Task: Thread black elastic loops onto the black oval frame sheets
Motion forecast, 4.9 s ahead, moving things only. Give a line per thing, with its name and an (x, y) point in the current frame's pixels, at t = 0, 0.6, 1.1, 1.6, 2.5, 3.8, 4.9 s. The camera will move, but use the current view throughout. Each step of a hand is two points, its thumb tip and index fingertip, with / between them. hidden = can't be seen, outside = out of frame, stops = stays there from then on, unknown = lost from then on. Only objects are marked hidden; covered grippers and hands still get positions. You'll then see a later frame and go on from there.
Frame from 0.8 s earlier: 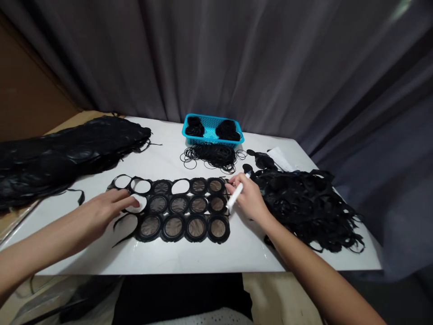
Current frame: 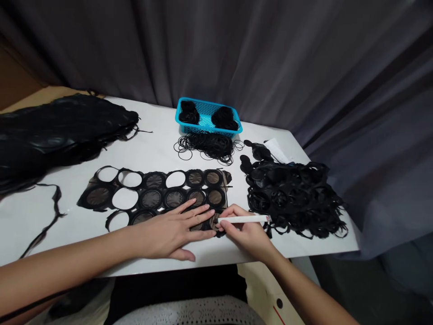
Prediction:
white pen-like tool: (244, 219) (240, 219) (254, 200) (235, 191) (233, 191) (229, 172) (212, 171)
left hand: (195, 262)/(219, 234) (195, 260)/(217, 238) (194, 260)/(218, 237) (200, 232)/(213, 210) (198, 231)/(214, 210) (205, 209)/(211, 187) (186, 207)/(190, 187)
right hand: (220, 222)/(221, 222) (221, 225)/(224, 231) (242, 198)/(237, 201) (218, 198)/(217, 201) (217, 198)/(218, 202) (213, 178)/(217, 182) (197, 175)/(198, 181)

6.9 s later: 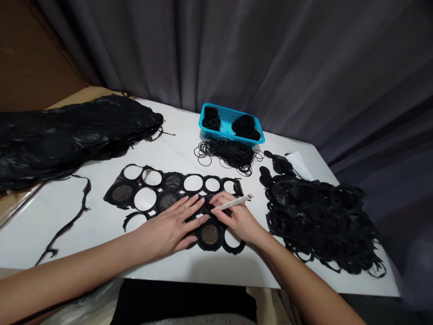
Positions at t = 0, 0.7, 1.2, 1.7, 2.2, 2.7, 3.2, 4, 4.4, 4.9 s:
white pen-like tool: (232, 203) (256, 187) (239, 237) (236, 240) (268, 209) (216, 233) (209, 238) (228, 195) (291, 195) (297, 227)
thin black rubber disc: hidden hidden hidden hidden hidden (184, 238) (180, 240) (196, 211) (250, 199) (260, 225)
left hand: (197, 238)/(209, 218) (196, 236)/(208, 217) (193, 272)/(209, 249) (192, 273)/(210, 251) (187, 270)/(207, 251) (168, 280)/(183, 252) (166, 281)/(182, 255) (163, 281)/(180, 255) (165, 284)/(178, 251) (169, 287)/(182, 256)
right hand: (214, 209)/(216, 217) (239, 186)/(234, 190) (218, 239)/(216, 248) (214, 243)/(216, 253) (242, 205)/(237, 208) (195, 235)/(191, 241) (187, 245)/(190, 256) (207, 195)/(208, 203) (258, 194)/(259, 200) (251, 219)/(253, 227)

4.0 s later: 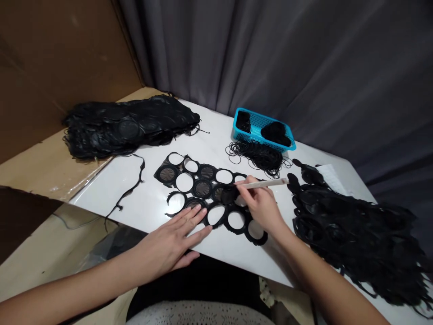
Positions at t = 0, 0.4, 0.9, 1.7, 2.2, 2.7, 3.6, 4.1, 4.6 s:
white pen-like tool: (262, 184) (327, 194) (335, 219) (242, 212) (241, 211) (241, 215) (254, 217) (215, 208) (200, 255)
thin black rubber disc: (230, 194) (281, 194) (287, 220) stops
left hand: (194, 249)/(211, 230) (197, 251)/(210, 226) (202, 253)/(214, 230) (215, 219)/(208, 224) (213, 219)/(208, 225) (214, 218)/(208, 225) (194, 219)/(193, 213) (179, 240)/(189, 226) (176, 236)/(187, 226)
right hand: (243, 182)/(241, 190) (291, 190)/(289, 197) (285, 207)/(286, 216) (221, 218)/(222, 223) (220, 219)/(225, 225) (219, 221)/(223, 227) (225, 219)/(230, 228) (195, 216)/(198, 221) (199, 215)/(192, 220)

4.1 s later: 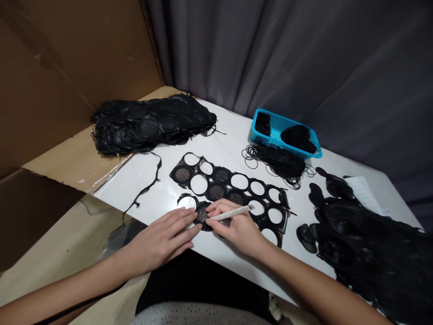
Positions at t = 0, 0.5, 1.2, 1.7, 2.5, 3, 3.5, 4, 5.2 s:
white pen-like tool: (230, 214) (213, 261) (241, 188) (235, 191) (263, 195) (259, 196) (247, 215) (249, 166) (237, 173)
left hand: (191, 242)/(202, 228) (188, 237)/(200, 228) (208, 220)/(212, 203) (209, 218)/(212, 201) (218, 213)/(223, 201) (219, 217)/(231, 206) (216, 215)/(230, 205) (219, 197)/(225, 181) (211, 195)/(217, 183)
right hand: (209, 220)/(212, 225) (213, 219)/(206, 223) (221, 192)/(223, 197) (218, 194)/(223, 200) (244, 190)/(245, 197) (239, 199)/(245, 206) (245, 195)/(238, 198) (238, 165)/(237, 170) (234, 169)/(230, 173)

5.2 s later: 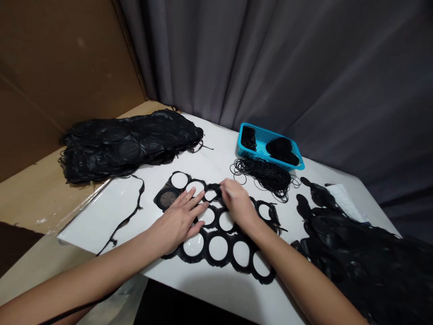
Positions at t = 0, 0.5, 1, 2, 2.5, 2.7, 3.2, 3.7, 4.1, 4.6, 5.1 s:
white pen-like tool: (228, 195) (218, 174) (183, 194) (180, 196) (167, 223) (209, 169) (412, 250) (309, 214) (296, 212) (279, 219) (320, 194)
left hand: (203, 221)/(208, 206) (176, 221)/(178, 206) (157, 232)/(160, 216) (154, 231)/(160, 215) (154, 230)/(161, 216) (153, 229)/(162, 217) (174, 205)/(170, 203) (259, 235)/(268, 220) (259, 235)/(267, 221) (256, 235)/(264, 221) (253, 236)/(263, 218)
right hand: (225, 190)/(221, 195) (202, 175)/(203, 182) (165, 205)/(169, 211) (163, 207)/(168, 213) (172, 204)/(162, 211) (195, 172)/(198, 181) (358, 233)/(364, 245) (286, 211)/(284, 213) (274, 210)/(273, 212) (271, 216)/(267, 218) (296, 189)/(299, 198)

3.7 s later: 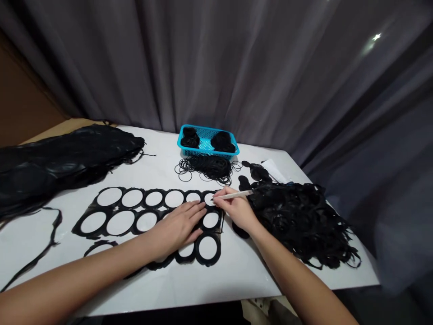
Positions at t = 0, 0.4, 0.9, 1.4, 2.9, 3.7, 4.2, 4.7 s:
white pen-like tool: (234, 195) (230, 197) (218, 208) (243, 175) (209, 202) (239, 175) (200, 178) (170, 194)
left hand: (203, 229)/(209, 212) (203, 229)/(209, 213) (202, 230)/(208, 214) (197, 232)/(204, 211) (186, 231)/(188, 210) (183, 232)/(188, 212) (156, 228)/(158, 211) (151, 230)/(152, 214)
right hand: (216, 198)/(218, 201) (212, 201)/(213, 203) (211, 207)/(208, 210) (227, 177)/(231, 184) (192, 205)/(192, 209) (225, 173)/(225, 178) (179, 186)/(187, 191) (153, 201)/(153, 206)

